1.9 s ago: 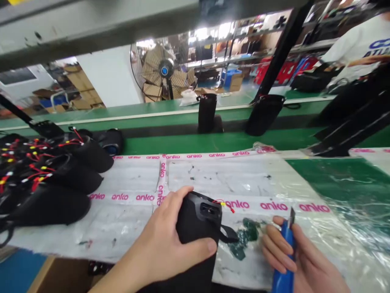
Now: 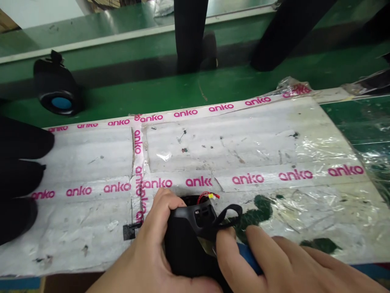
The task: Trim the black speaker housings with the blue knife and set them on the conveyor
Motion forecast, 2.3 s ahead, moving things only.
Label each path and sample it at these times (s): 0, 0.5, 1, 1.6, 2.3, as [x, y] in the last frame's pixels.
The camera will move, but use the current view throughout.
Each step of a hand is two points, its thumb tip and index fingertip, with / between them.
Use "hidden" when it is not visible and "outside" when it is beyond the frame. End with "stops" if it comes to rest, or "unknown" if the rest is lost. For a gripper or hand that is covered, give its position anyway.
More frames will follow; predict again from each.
blue utility knife: hidden [250, 242] [260, 266] [220, 242] [218, 244]
black speaker housing: [192, 247] [198, 247] [193, 265] [191, 258] [192, 251]
left hand: outside/[186, 214] [220, 291]/[197, 221] [207, 280]/[187, 212] [207, 286]/[188, 213] [203, 286]/[188, 215]

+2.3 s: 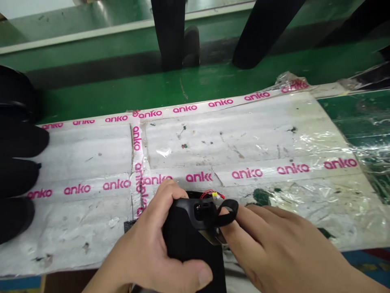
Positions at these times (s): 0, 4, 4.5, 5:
black speaker housing: [194, 244] [202, 249] [203, 244] [200, 258]
left hand: [205, 277]/[190, 209] [211, 254]/[209, 209] [217, 266]/[215, 211] [206, 253]/[209, 212]

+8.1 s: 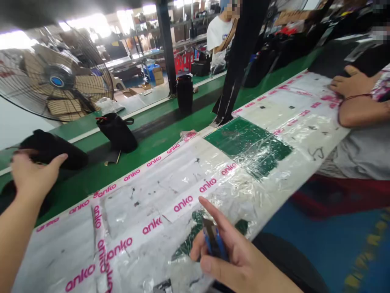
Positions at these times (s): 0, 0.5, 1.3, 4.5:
blue utility knife: [213, 240] [213, 279] [222, 266] [193, 276]
right hand: [203, 256]/[198, 199] [198, 281]/[194, 218] [204, 276]/[202, 245] [224, 278]/[191, 264]

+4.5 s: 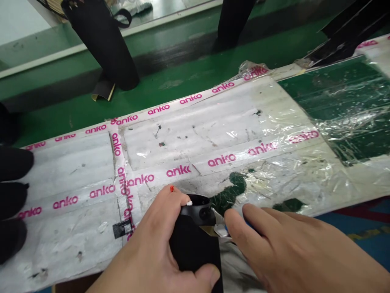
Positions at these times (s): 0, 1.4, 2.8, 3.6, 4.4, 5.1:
blue utility knife: [224, 230] [217, 225] hidden [235, 268] [217, 254] [217, 245]
black speaker housing: [195, 247] [191, 250] [169, 280] [180, 286] [180, 284] [180, 278]
left hand: [196, 259]/[194, 216] [190, 255]/[190, 216] [162, 265]/[155, 203] outside/[180, 229] [188, 264]/[196, 232] [186, 261]/[195, 227]
right hand: [265, 245]/[228, 222] [255, 243]/[222, 223] unknown

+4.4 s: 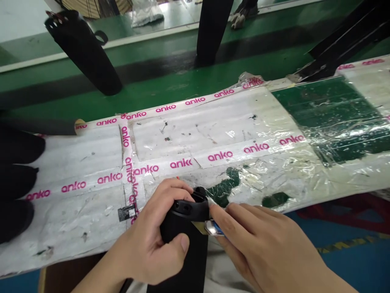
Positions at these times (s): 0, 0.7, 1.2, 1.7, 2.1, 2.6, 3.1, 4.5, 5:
blue utility knife: [214, 228] [214, 224] [216, 219] [248, 228] [212, 217] [210, 214] [215, 216] hidden [192, 230]
black speaker housing: [184, 246] [183, 242] [186, 239] [180, 243] [184, 244] [188, 239] [185, 238] [177, 238] [145, 243]
left hand: [190, 234]/[198, 206] [188, 232]/[198, 202] [185, 230]/[197, 206] [177, 221]/[177, 208] [179, 226]/[186, 208] [182, 224]/[187, 213] [181, 226]/[186, 212] [193, 233]/[175, 206] [158, 229]/[151, 184]
right hand: [226, 219]/[207, 208] [232, 220]/[213, 212] [241, 231]/[227, 231] [261, 225]/[247, 217] [218, 211]/[217, 215] [236, 217]/[226, 228] [221, 207]/[215, 209] unknown

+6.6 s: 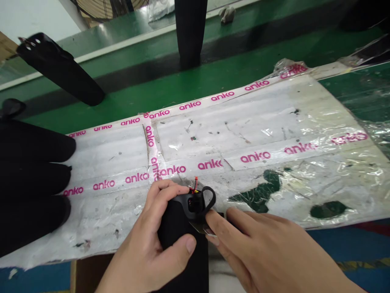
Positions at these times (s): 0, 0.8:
right hand: [227, 233]/[206, 222] [235, 236]/[207, 218]

